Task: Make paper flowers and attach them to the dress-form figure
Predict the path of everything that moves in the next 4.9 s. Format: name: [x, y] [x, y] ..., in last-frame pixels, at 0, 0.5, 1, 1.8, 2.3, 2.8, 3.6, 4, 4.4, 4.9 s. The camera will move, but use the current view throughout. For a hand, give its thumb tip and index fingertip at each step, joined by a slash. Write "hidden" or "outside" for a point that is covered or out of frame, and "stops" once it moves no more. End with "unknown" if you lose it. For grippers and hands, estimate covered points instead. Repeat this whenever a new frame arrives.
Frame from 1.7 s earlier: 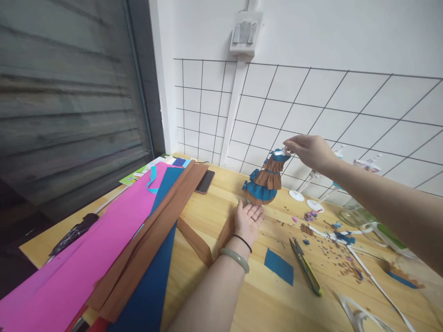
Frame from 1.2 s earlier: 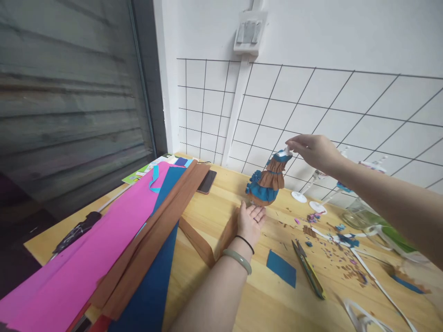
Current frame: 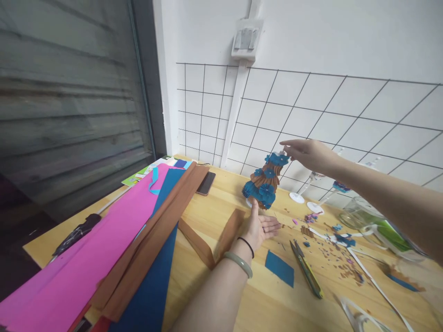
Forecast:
narrow brown paper strip: [211, 264] [211, 264] [211, 264] [211, 264] [211, 264] [211, 264] [240, 246] outside [264, 312] [266, 295]
wide brown crepe paper sheet: [156, 237] [156, 237] [156, 237] [156, 237] [179, 207] [158, 201] [141, 229] stops
roll of white double-sided tape: [367, 323] [367, 323] outside outside stops
left hand: [251, 201]/[278, 219] [259, 202]/[272, 229] [295, 234]/[289, 247] [271, 255]/[265, 244] [178, 215]/[173, 200] [147, 197]/[149, 187] [239, 241]/[238, 241] [278, 322]/[288, 324] [231, 287]/[238, 283] [206, 267]/[193, 279]
right hand: [286, 150]/[281, 145] [351, 255]/[335, 227] outside unknown

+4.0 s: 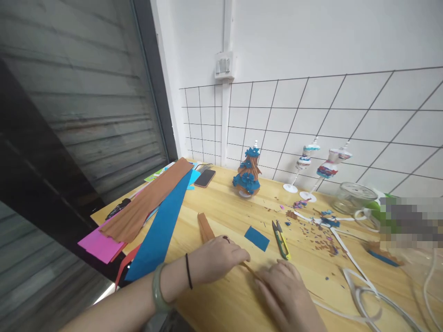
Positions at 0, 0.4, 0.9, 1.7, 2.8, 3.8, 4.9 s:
narrow brown paper strip: [242, 264] [226, 252] [231, 244] [212, 217] stops
long blue crepe paper sheet: [165, 219] [165, 219] [165, 219] [166, 208] [166, 211] [217, 226] [231, 235]
left hand: [237, 261]/[245, 264] [208, 239]/[215, 239] [194, 227]/[185, 236] [184, 215]/[181, 212] [163, 210]/[168, 202] [215, 212]/[213, 199] [218, 218]/[216, 225]
right hand: [260, 286]/[255, 278] [265, 279]/[262, 281] [279, 261]/[279, 251] [274, 264]/[271, 260] [258, 281]/[251, 286] [258, 280]/[251, 287] [252, 307]/[238, 295]

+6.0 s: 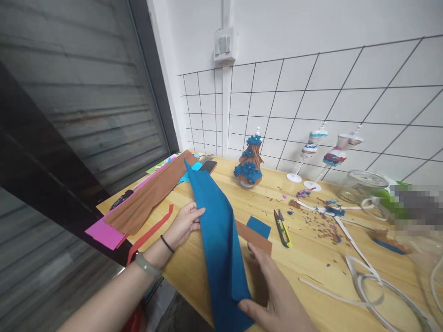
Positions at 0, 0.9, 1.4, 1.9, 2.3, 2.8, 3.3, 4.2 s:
long blue crepe paper sheet: [219, 231] [221, 237] [233, 236] [220, 242] [227, 239] [214, 215] [183, 200] [188, 212]
left hand: [208, 210]/[203, 212] [199, 220]/[194, 203] [201, 219]/[200, 209] [215, 210]/[224, 213] [205, 190]/[210, 193] [190, 173]/[192, 177] [172, 173]/[173, 175] [219, 164]/[219, 157]
right hand: [243, 297]/[249, 246] [260, 269]/[252, 260] [282, 251]/[278, 238] [267, 296]/[249, 280] [282, 268]/[275, 254] [280, 254]/[278, 241] [274, 256]/[271, 243] [260, 258]/[253, 248]

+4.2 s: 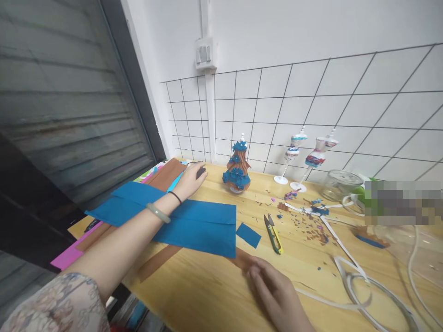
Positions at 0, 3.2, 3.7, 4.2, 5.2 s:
dress-form figure in blue and brown paper dress: [237, 167] [242, 156] stops
left hand: [206, 173]/[206, 165] [247, 129]/[245, 130] [248, 132]/[245, 131] [244, 124]/[237, 119] [158, 236]/[167, 223]

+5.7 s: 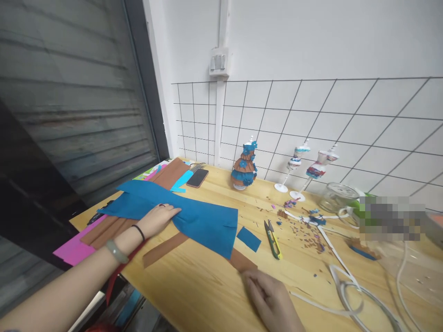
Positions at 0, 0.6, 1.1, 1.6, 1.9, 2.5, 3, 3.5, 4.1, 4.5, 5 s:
long blue crepe paper sheet: [176, 210] [178, 203] [159, 185] [154, 189] stops
small blue paper square: [248, 239] [248, 239] [248, 239] [248, 239] [251, 239] [262, 251] [257, 240] [248, 231] [250, 233] [251, 235] [252, 240]
yellow and black thread snips: [273, 240] [273, 240] [273, 240] [273, 240] [273, 240] [273, 240] [272, 238] [276, 252] [296, 253] [278, 254] [273, 260]
left hand: [169, 214]/[183, 210] [173, 203]/[180, 205] [157, 180]/[162, 180] [219, 224]/[217, 227] [246, 235]/[241, 230] [262, 249]/[259, 245] [260, 239]/[257, 239] [254, 227]/[252, 227] [254, 229]/[253, 232] [256, 231]/[256, 235] [258, 239]/[259, 240]
right hand: [247, 279]/[242, 284] [248, 283]/[240, 285] [248, 286]/[237, 287] [247, 285]/[236, 284] [251, 283]/[242, 284] [275, 253]/[279, 238] [274, 256]/[270, 246] [284, 262]/[279, 254] [294, 249]/[285, 249] [280, 252]/[281, 273] [274, 255]/[273, 278]

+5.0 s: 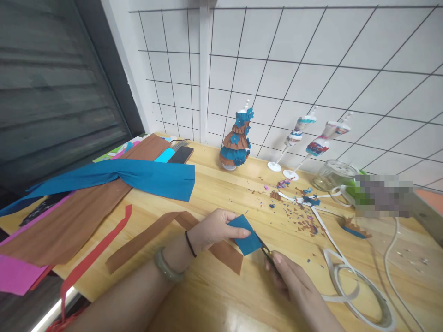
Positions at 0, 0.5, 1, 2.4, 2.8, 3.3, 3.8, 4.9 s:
small blue paper square: [245, 235] [246, 237] [247, 237] [250, 242] [250, 243] [249, 246] [254, 251] [255, 249]
yellow and black thread snips: [267, 251] [267, 252] [267, 252] [267, 251] [265, 250] [265, 252] [266, 252] [273, 243]
left hand: [253, 236]/[253, 234] [255, 238]/[255, 236] [256, 238]/[254, 238] [258, 242]/[254, 244] [259, 245]/[254, 246] [262, 244]/[256, 250] [265, 248]/[257, 255] [261, 243]/[258, 252]
right hand: [271, 252]/[268, 276] [271, 252]/[271, 278] [270, 252]/[272, 277] [268, 252]/[278, 277] [269, 252]/[278, 277] [270, 253]/[277, 279] [269, 252]/[279, 278] [278, 246]/[282, 274]

